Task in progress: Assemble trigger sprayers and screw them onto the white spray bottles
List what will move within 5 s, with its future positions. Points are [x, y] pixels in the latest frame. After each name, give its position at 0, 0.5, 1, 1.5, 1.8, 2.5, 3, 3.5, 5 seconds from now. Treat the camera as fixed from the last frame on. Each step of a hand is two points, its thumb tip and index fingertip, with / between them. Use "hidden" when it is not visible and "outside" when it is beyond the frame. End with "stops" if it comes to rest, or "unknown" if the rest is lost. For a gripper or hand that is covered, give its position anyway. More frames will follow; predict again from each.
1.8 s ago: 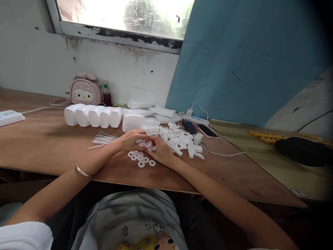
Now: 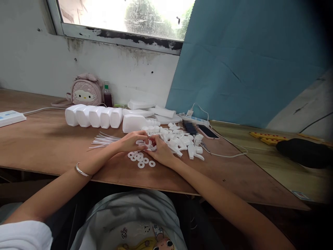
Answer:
thin white dip tube: hidden hidden hidden [131, 123] [134, 111] [132, 112] [128, 111] [129, 111] [136, 110]
left hand: [146, 148]/[147, 146] [136, 137]/[133, 137] [120, 143]/[119, 141] [121, 125]/[118, 129] [141, 119]/[139, 123] [139, 116]/[137, 117] [140, 119]/[138, 120] [141, 119]/[139, 120] [149, 139]/[146, 137]

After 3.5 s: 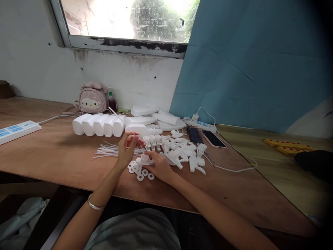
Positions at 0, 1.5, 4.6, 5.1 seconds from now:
white trigger sprayer head: [146, 160] [146, 160] [140, 169] [139, 170]
thin white dip tube: [127, 128] [135, 125] [115, 141] [113, 143]
white plastic spray bottle: [80, 124] [80, 124] [53, 125] [65, 125]
left hand: [138, 137]/[138, 136] [147, 153]/[145, 151] [51, 123]/[60, 128] [48, 124]/[61, 122]
right hand: [144, 165]/[144, 155] [144, 166]/[146, 155] [142, 174]/[139, 164] [142, 175]/[138, 165]

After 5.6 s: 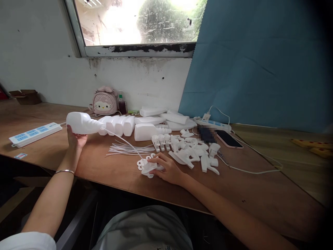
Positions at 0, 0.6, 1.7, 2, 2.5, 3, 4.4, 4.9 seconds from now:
white trigger sprayer head: [149, 167] [162, 152] [170, 159] [170, 158] [171, 162] [170, 167] [169, 168] [170, 164]
thin white dip tube: [125, 140] [135, 135] hidden hidden hidden hidden hidden hidden
white plastic spray bottle: [83, 124] [104, 125] [126, 133] [125, 132] [125, 129] [124, 132] [123, 137] [121, 138]
left hand: [69, 124]/[76, 121] [90, 122]/[88, 119] [112, 124]/[104, 127] [110, 125]/[101, 126] [109, 132]/[105, 125] [110, 133]/[107, 123] [98, 124]/[97, 126] [100, 125]/[95, 129]
right hand: [152, 172]/[148, 162] [161, 156]/[164, 149] [167, 159]/[167, 155] [164, 160]/[167, 155] [164, 161]/[167, 156] [159, 166]/[164, 159] [160, 168]/[164, 159] [162, 164]/[166, 157]

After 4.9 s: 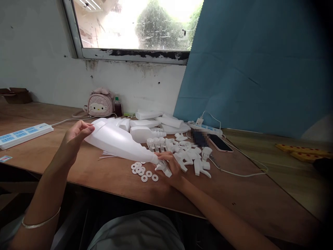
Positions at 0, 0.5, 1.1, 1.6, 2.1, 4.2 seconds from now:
white trigger sprayer head: [164, 167] [164, 161] [164, 159] [163, 159] [162, 167] hidden
white plastic spray bottle: [116, 141] [114, 144] [114, 151] [117, 147] [120, 144] hidden
left hand: [93, 127]/[89, 131] [92, 142]/[95, 120] [90, 159]/[98, 131] [96, 140]/[99, 135] [101, 140]/[104, 135] unknown
right hand: [156, 168]/[160, 160] [153, 164]/[156, 156] [156, 160]/[157, 158] [155, 159]/[156, 156] [158, 150]/[156, 159] [154, 159]/[144, 169]

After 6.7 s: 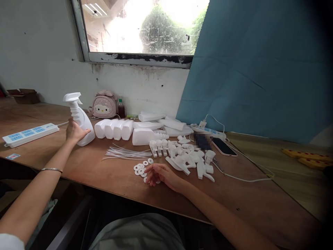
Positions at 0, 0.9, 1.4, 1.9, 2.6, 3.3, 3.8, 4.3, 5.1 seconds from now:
white trigger sprayer head: [72, 99] [80, 95] [82, 92] stops
white plastic spray bottle: [83, 127] [87, 121] [89, 116] stops
white trigger sprayer head: [153, 147] [153, 147] [153, 147] [153, 147] [153, 146] [139, 143] [152, 173] [152, 183] [148, 186]
white ring gasket: hidden hidden hidden hidden hidden [153, 164] [161, 157] [152, 172] hidden
left hand: [91, 127]/[76, 122] [94, 132]/[84, 127] [95, 129]/[82, 131] unknown
right hand: [155, 165]/[146, 174] [153, 166]/[146, 174] [155, 164]/[148, 172] [154, 168]/[150, 162] [154, 165]/[151, 167] [154, 166]/[152, 163] [161, 158]/[163, 158] [158, 173]/[154, 173] [157, 181]/[153, 180]

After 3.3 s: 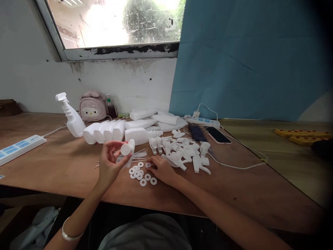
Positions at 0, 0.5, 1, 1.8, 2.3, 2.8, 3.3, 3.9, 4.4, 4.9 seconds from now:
white trigger sprayer head: [128, 149] [146, 178] [147, 188] [143, 192] [138, 195] stops
white ring gasket: [148, 165] [154, 159] [145, 177] hidden hidden hidden hidden [141, 188] stops
left hand: [133, 154]/[124, 146] [148, 182]/[143, 165] [150, 189]/[143, 172] [151, 185]/[143, 182] [144, 192]/[139, 189] [144, 199]/[139, 193] [143, 198]/[140, 194] [143, 196]/[139, 193] [144, 196]/[140, 189] [143, 197]/[140, 189]
right hand: [149, 167]/[147, 164] [154, 160]/[156, 159] [152, 178]/[148, 179] [152, 186]/[148, 185] [143, 202]/[141, 189] [142, 206]/[142, 193] [142, 203]/[142, 194] [142, 200]/[142, 193] [141, 206]/[140, 183] [141, 207]/[140, 184]

